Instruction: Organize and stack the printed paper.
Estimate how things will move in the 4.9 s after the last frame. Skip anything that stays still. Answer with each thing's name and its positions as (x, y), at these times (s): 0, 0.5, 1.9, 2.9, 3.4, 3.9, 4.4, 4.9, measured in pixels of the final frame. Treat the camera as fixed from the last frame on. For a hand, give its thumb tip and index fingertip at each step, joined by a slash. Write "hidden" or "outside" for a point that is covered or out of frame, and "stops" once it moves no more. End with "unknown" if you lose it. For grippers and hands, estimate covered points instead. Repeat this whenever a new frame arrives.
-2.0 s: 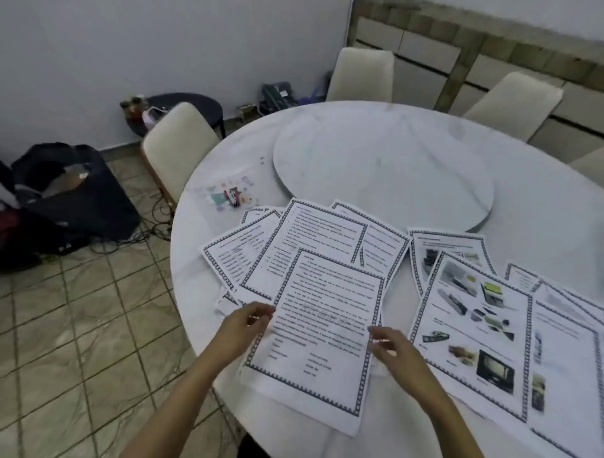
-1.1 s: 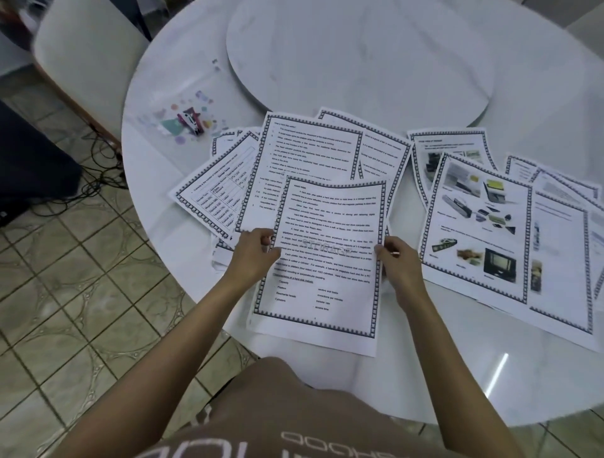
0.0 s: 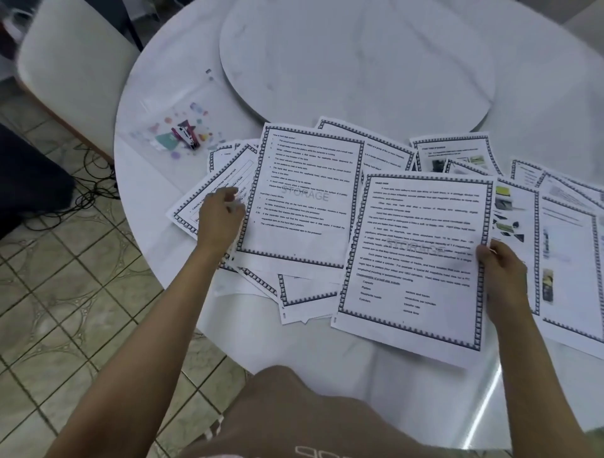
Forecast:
text page with two-column list: (418, 263) (388, 233) (283, 228) (268, 234) (263, 224) (243, 216) hidden hidden
hard drive diagram page: (308, 295) (308, 295) (369, 273) (401, 203) (388, 169) (307, 158) (235, 191) (240, 193)
dense bulleted text page: (379, 156) (379, 156) (379, 156) (379, 156) (379, 156) (379, 156) (379, 156) (355, 207)
left hand: (240, 201)/(235, 187) (263, 176)/(248, 164) (236, 215)/(236, 201) (217, 220)/(222, 212) (215, 203)/(220, 188) (215, 192)/(222, 184) (221, 194)/(225, 183) (214, 184)/(221, 176)
right hand: (481, 246)/(473, 239) (447, 226)/(439, 222) (359, 238)/(373, 223) (456, 201)/(455, 195) (465, 189)/(462, 183) (400, 199)/(399, 196) (319, 216)/(317, 216) (394, 212)/(395, 213)

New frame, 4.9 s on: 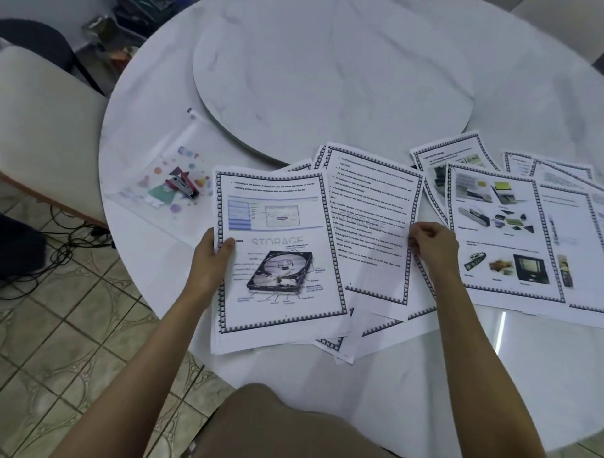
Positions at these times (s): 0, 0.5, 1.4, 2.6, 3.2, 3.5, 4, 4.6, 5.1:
hard drive diagram page: (278, 255) (262, 248) (265, 247) hidden hidden hidden hidden hidden hidden
dense bulleted text page: (370, 227) (368, 226) (391, 203) (265, 253) (206, 253) (196, 258) (197, 257) (218, 261) (198, 277)
page with printed table: (212, 268) (212, 268) (212, 268) (212, 268) (306, 267) (303, 265) (310, 268) (366, 205) (275, 224)
left hand: (229, 236)/(233, 225) (211, 230)/(215, 218) (216, 230)/(219, 220) (215, 228)/(218, 217) (146, 229)/(146, 216) (133, 236)/(133, 224) (135, 240)/(135, 228) (158, 241)/(161, 230) (183, 240)/(188, 230)
right hand: (413, 228)/(412, 228) (408, 221)/(415, 222) (437, 199)/(428, 208) (310, 227)/(306, 233) (318, 233)/(327, 210) (320, 232)/(328, 212) (324, 226)/(327, 218) (434, 194)/(429, 188) (330, 218)/(325, 218)

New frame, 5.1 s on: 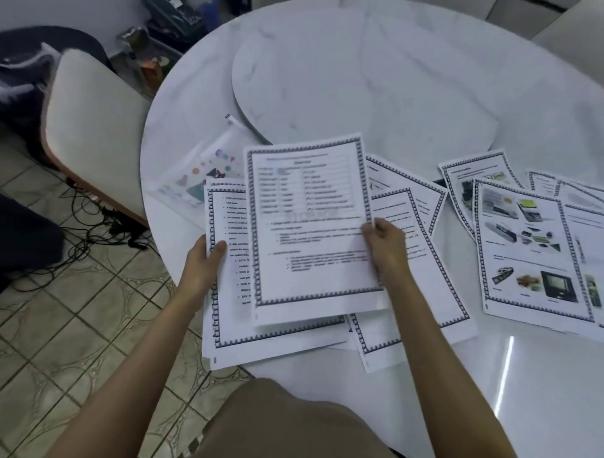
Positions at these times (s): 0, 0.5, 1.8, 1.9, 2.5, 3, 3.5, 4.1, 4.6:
page with printed table: (313, 227) (281, 260) (286, 258) (286, 258) (265, 257) hidden hidden hidden hidden
half-filled flash memory text page: (420, 274) (420, 274) (433, 244) (449, 231) (370, 225) (304, 263) (264, 252) (213, 252) (213, 256)
memory card pictures page: (356, 259) (356, 259) (356, 259) (356, 259) (356, 259) (356, 259) (356, 266) (350, 264) (341, 261)
left hand: (222, 237)/(225, 228) (234, 241)/(233, 229) (246, 242)/(240, 225) (245, 241)/(241, 224) (245, 240)/(241, 224) (248, 239)/(243, 221) (212, 230)/(209, 213) (160, 233)/(158, 219) (168, 238)/(165, 225)
right hand: (364, 224)/(359, 224) (344, 246)/(340, 239) (483, 228)/(484, 226) (503, 219)/(499, 214) (419, 211)/(418, 213) (342, 243)/(339, 243) (392, 253)/(407, 249) (382, 256)/(407, 249) (389, 238)/(383, 240)

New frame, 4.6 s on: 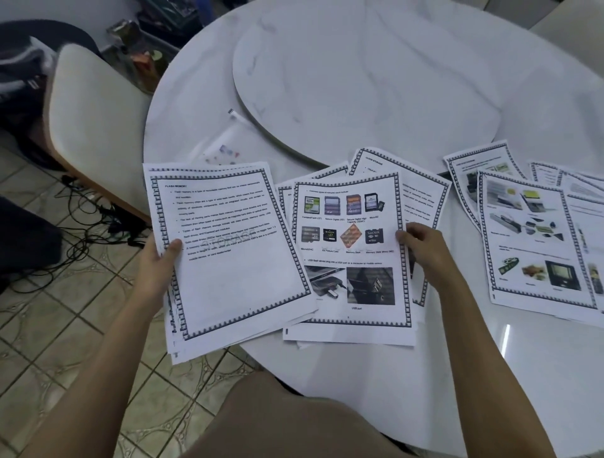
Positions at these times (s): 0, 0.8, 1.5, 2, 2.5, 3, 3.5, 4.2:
half-filled flash memory text page: (229, 253) (242, 253) (193, 262) hidden hidden hidden hidden hidden
memory card pictures page: (351, 255) (337, 180) (274, 245) (245, 258) (245, 257) (247, 258) (243, 260) hidden
storage introduction text page: (337, 254) (337, 254) (337, 254) (337, 254) (348, 256) (375, 229) (341, 173) (238, 248)
left hand: (178, 236)/(174, 223) (188, 235)/(186, 223) (183, 232)/(186, 224) (196, 239)/(193, 230) stops
right hand: (398, 231)/(392, 233) (382, 140)/(371, 145) (318, 200)/(314, 209) (326, 218)/(326, 214) (394, 235)/(404, 232) (431, 193)/(426, 208) (403, 135)/(400, 155) (289, 220)/(287, 221)

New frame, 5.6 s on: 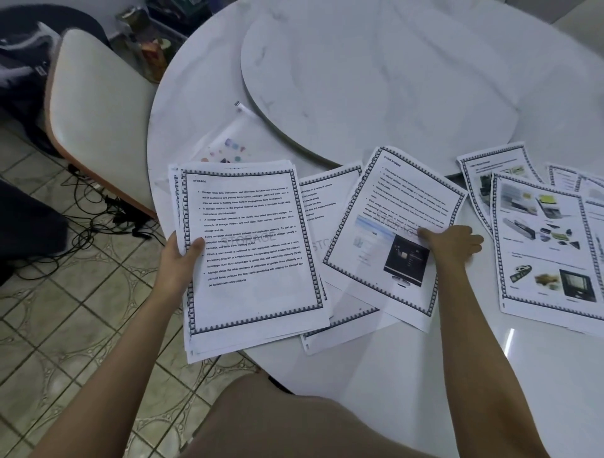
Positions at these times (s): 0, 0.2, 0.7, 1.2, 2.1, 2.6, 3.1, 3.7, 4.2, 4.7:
storage introduction text page: (250, 250) (251, 250) (251, 252) (251, 250) (187, 195) (218, 182) (223, 178) (213, 168) (224, 158) (233, 172)
cloud storage page with screenshots: (394, 234) (396, 234) (394, 234) (428, 204) (269, 269) (246, 279) (249, 278) (248, 268) (259, 268) (279, 289)
mostly blank STORAGE watermark page: (332, 246) (332, 246) (332, 246) (332, 246) (332, 246) (332, 246) (339, 252) (396, 237) (443, 275) (430, 289)
left hand: (200, 234)/(197, 222) (201, 235)/(197, 222) (202, 235)/(198, 221) (200, 237)/(196, 222) (193, 238)/(193, 225) (197, 241)/(194, 226) (204, 243)/(200, 225) (197, 241)/(190, 220) (197, 238)/(189, 218) (213, 256)/(207, 235)
right hand: (418, 230)/(458, 236) (420, 229)/(462, 236) (439, 228)/(442, 228) (500, 169)/(496, 178) (315, 213)/(314, 223) (330, 209)/(327, 203) (376, 219)/(380, 215) (445, 205)/(440, 214) (481, 255)/(478, 272) (442, 257)/(452, 271)

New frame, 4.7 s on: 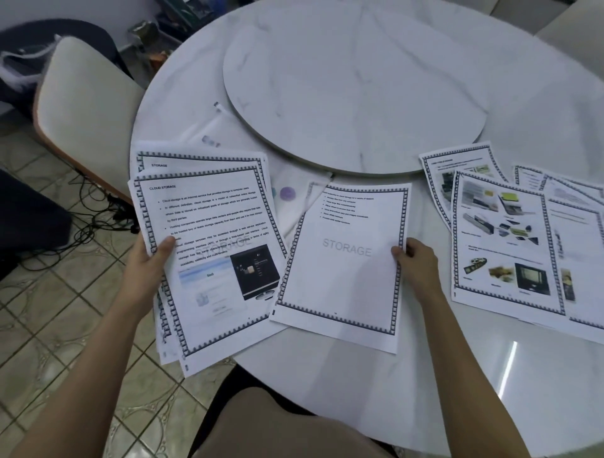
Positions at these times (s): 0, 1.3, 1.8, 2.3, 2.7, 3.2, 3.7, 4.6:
storage introduction text page: (193, 161) (158, 114) (166, 102) (218, 154) (174, 198) (204, 227) (210, 227) (200, 213)
cloud storage page with screenshots: (217, 260) (178, 221) (185, 207) (218, 240) (230, 233) (295, 220) (347, 260) (332, 253)
mostly blank STORAGE watermark page: (344, 260) (320, 257) (282, 228) stops
left hand: (171, 235)/(169, 217) (128, 195)/(135, 183) (136, 182)/(144, 172) (179, 209)/(188, 201) (179, 211)/(185, 203) (173, 210)/(177, 198) (169, 208)/(172, 198) (159, 203)/(156, 190)
right hand: (395, 247)/(402, 259) (386, 241)/(399, 228) (326, 222)/(324, 215) (270, 222)/(282, 222) (280, 221)/(280, 230) (343, 212)/(338, 225) (392, 254)/(390, 264) (259, 216)/(265, 212)

